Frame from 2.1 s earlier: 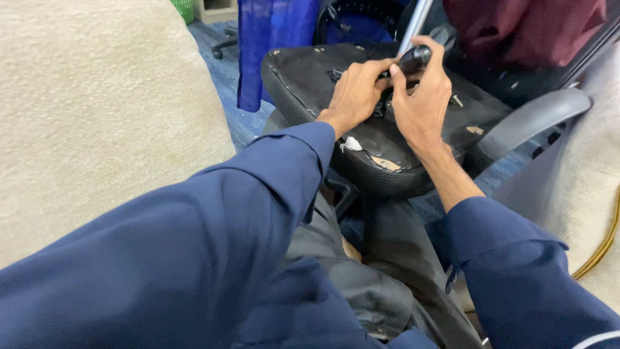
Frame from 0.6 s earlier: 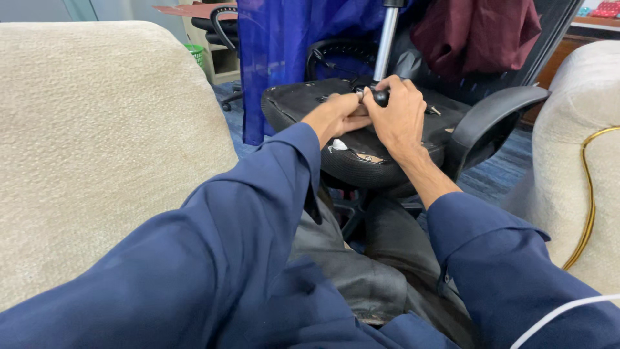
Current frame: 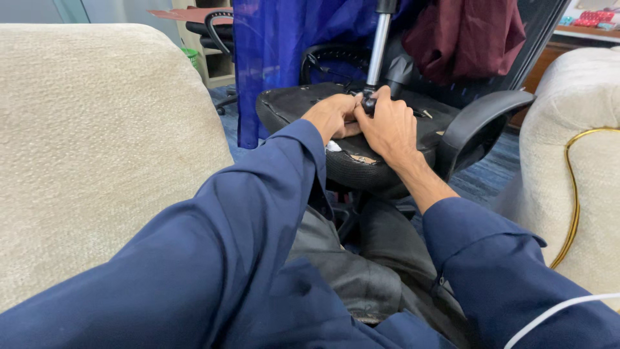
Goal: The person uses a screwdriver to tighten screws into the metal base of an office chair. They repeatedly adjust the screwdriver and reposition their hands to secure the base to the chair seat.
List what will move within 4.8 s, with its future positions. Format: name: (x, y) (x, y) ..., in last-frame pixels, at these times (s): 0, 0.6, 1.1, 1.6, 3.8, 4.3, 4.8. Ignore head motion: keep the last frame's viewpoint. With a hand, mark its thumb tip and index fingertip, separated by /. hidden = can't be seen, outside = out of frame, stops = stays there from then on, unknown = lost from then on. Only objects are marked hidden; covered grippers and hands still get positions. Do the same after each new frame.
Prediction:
black-handled screwdriver: (369, 103) (372, 101) (377, 106) (367, 115) hidden hidden (352, 94)
left hand: (364, 95)/(369, 103) (367, 94)/(369, 104) (370, 101)/(369, 107) (361, 113)/(368, 117) unknown
right hand: (359, 104)/(379, 98) (360, 104)/(379, 96) (366, 101)/(388, 93) (357, 107)/(377, 115) unknown

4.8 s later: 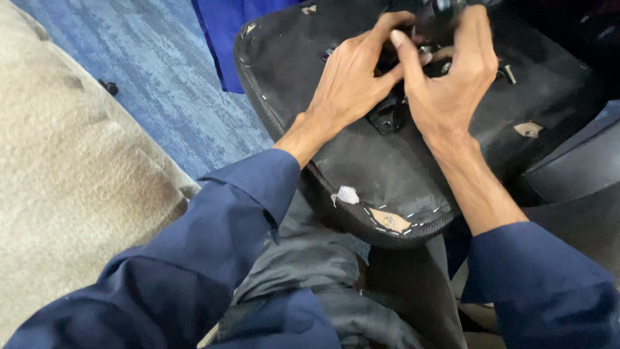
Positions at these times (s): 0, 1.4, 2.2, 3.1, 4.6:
black-handled screwdriver: (433, 21) (426, 15) (437, 50) (429, 53) (427, 64)
left hand: (409, 56)/(406, 15) (403, 56)/(411, 16) (410, 92)/(363, 35) (399, 70)/(412, 33) (400, 79)/(411, 39)
right hand: (406, 38)/(438, 9) (403, 39)/(431, 14) (402, 46)/(435, 31) (395, 57)/(430, 20) (396, 61)/(431, 29)

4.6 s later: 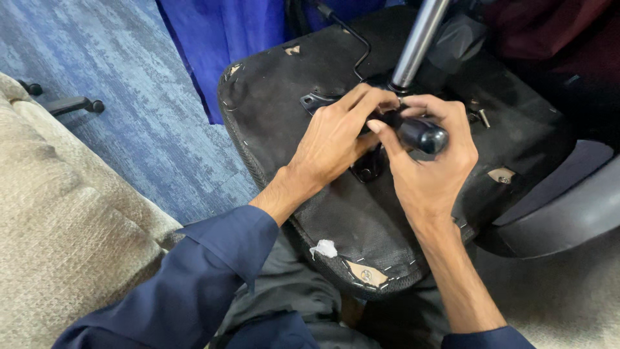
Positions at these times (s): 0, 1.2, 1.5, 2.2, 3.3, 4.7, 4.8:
black-handled screwdriver: (407, 128) (415, 112) (426, 130) (423, 115) (422, 119) (434, 109) (430, 106)
left hand: (383, 132)/(393, 97) (382, 131)/(403, 83) (392, 131)/(399, 94) (384, 130)/(403, 87) (386, 134)/(398, 85) (393, 124)/(404, 93) (394, 124)/(404, 88)
right hand: (377, 122)/(410, 98) (390, 123)/(426, 94) (390, 120)/(430, 92) (395, 123)/(437, 87) (400, 127)/(438, 92) (406, 119)/(445, 94) (412, 123)/(448, 93)

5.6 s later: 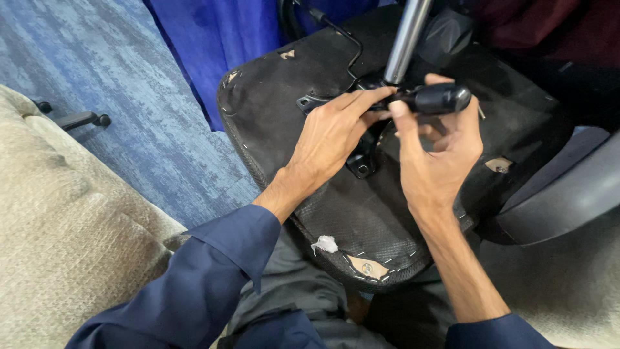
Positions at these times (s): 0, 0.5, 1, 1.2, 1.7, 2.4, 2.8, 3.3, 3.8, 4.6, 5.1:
black-handled screwdriver: (422, 100) (421, 101) (425, 116) (423, 114) (421, 114) (419, 110) (417, 114) (420, 113) (426, 106) (416, 113) (409, 115)
left hand: (381, 117)/(390, 83) (386, 117)/(389, 86) (369, 103)/(380, 120) (377, 104)/(393, 115) (385, 96)/(396, 109) (388, 94)/(394, 114) (382, 106)/(395, 112) (382, 102)/(395, 113) (391, 96)/(406, 109) (388, 98)/(409, 112) (389, 119)/(404, 113)
right hand: (396, 106)/(429, 83) (402, 105)/(430, 85) (396, 104)/(426, 99) (400, 100)/(424, 91) (391, 104)/(420, 98) (396, 113)/(433, 87) (394, 110)/(422, 91) (393, 107)/(424, 90) (406, 102)/(440, 82) (406, 113)/(437, 86) (397, 111)/(430, 104)

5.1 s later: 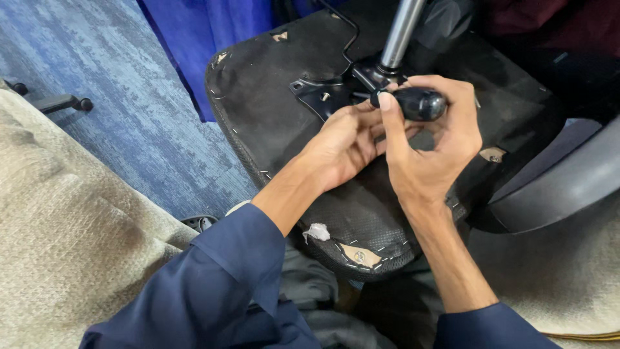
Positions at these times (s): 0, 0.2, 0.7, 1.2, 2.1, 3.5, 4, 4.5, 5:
black-handled screwdriver: (404, 101) (428, 99) (420, 94) (421, 97) (422, 96) (434, 103) (433, 84) (443, 80) (503, 94)
left hand: (384, 108)/(399, 102) (383, 100)/(398, 101) (382, 92)/(400, 98) (385, 95)/(400, 98) (382, 97)/(397, 98) (396, 123)/(393, 83) (395, 106)/(403, 65) (397, 97)/(403, 68) (356, 83)/(346, 43)
right hand: (393, 97)/(425, 90) (410, 88)/(441, 84) (401, 91)/(434, 75) (401, 90)/(430, 76) (397, 90)/(425, 83) (408, 81)/(448, 97) (416, 90)/(460, 62) (417, 86)/(465, 55) (499, 100)/(545, 86)

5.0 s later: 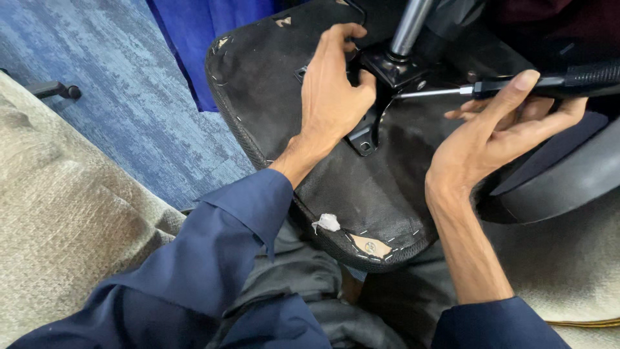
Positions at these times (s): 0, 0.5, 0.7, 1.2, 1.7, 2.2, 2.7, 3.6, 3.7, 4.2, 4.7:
black-handled screwdriver: (518, 86) (503, 80) (483, 73) (476, 66) (486, 66) (484, 69) (465, 63) (417, 66) (418, 65) (412, 67) (400, 69)
left hand: (365, 71)/(356, 28) (398, 89)/(366, 44) (400, 89)/(366, 47) (376, 72)/(359, 44) (334, 82)/(334, 62) (333, 80)/(334, 63) (334, 75)/(336, 62) (306, 29)/(307, 30) (310, 34)/(311, 33) (323, 62)/(322, 49) (326, 65)/(326, 54)
right hand: (515, 92)/(562, 79) (502, 82)/(542, 67) (480, 70)/(525, 58) (465, 70)/(517, 51) (474, 70)/(529, 52) (473, 67)/(525, 51) (456, 64)/(515, 41) (407, 73)/(449, 35) (406, 71)/(448, 36) (392, 71)/(429, 45) (381, 75)/(416, 54)

